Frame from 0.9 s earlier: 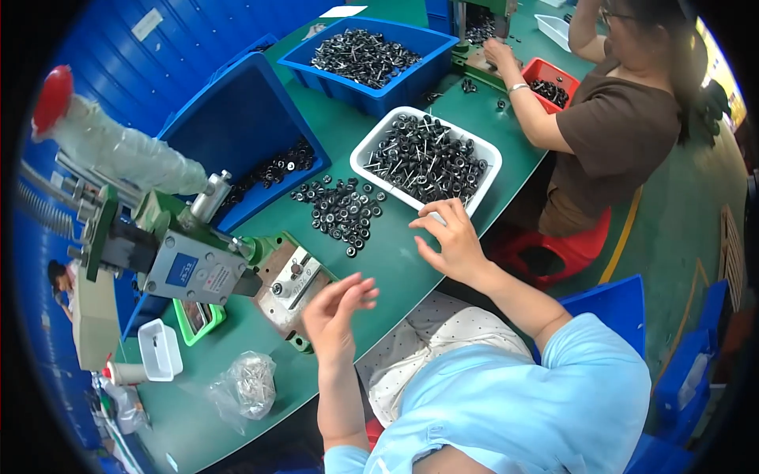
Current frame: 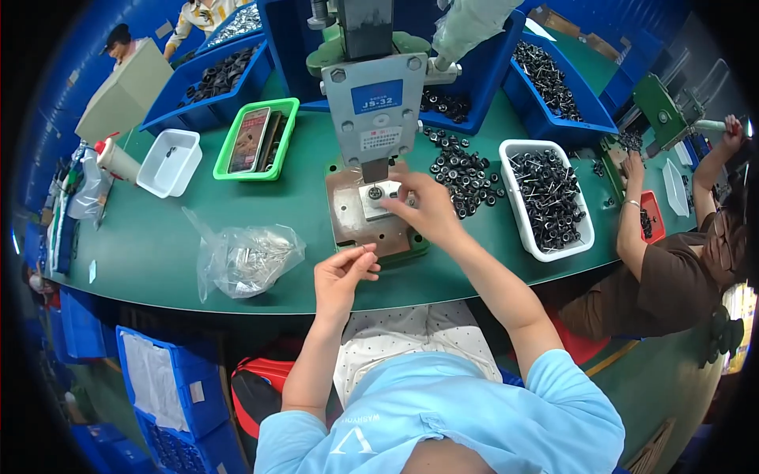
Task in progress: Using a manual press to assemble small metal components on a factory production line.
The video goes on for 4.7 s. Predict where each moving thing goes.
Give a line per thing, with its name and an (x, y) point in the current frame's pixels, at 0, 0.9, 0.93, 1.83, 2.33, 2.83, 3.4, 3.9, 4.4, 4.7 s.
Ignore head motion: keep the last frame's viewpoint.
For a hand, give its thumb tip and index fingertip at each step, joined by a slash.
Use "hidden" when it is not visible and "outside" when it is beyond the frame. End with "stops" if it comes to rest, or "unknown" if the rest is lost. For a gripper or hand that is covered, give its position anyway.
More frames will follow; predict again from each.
plastic-wrapped press lever: (470, 28) (470, 28) (470, 28) (470, 28) (470, 28) (528, 29) (499, 168) (477, 69) (462, 27) (462, 27)
small black wheel with metal hub: hidden (461, 212) (461, 212) (404, 192) (367, 198) (375, 193) (375, 193) (375, 193) (373, 192) hidden
left hand: (368, 255)/(371, 245) (375, 185)/(373, 183) (374, 184)/(372, 183) (360, 193)/(352, 181) (379, 199)/(372, 190) (375, 200)/(365, 188) (363, 194)/(361, 191) (342, 183)/(342, 183) (311, 188)/(316, 190) (368, 199)/(366, 201)
right hand: (391, 202)/(393, 181) (481, 219)/(477, 211) (477, 219)/(473, 213) (416, 203)/(413, 179) (473, 99)/(473, 85) unknown

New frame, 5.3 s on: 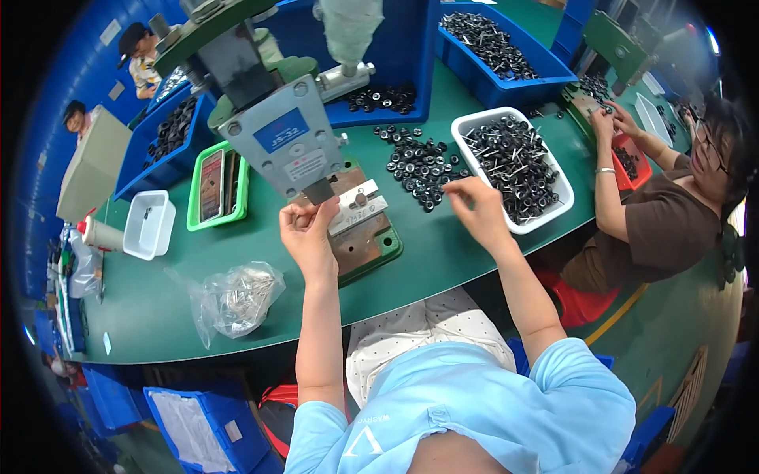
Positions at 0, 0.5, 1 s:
small black wheel with metal hub: (428, 207) (420, 192) (337, 208)
left hand: (328, 201)/(308, 208) (317, 221)/(297, 220) (337, 214)/(328, 208)
right hand: (454, 196)/(448, 186) (417, 202)/(417, 187) (361, 211)/(361, 180)

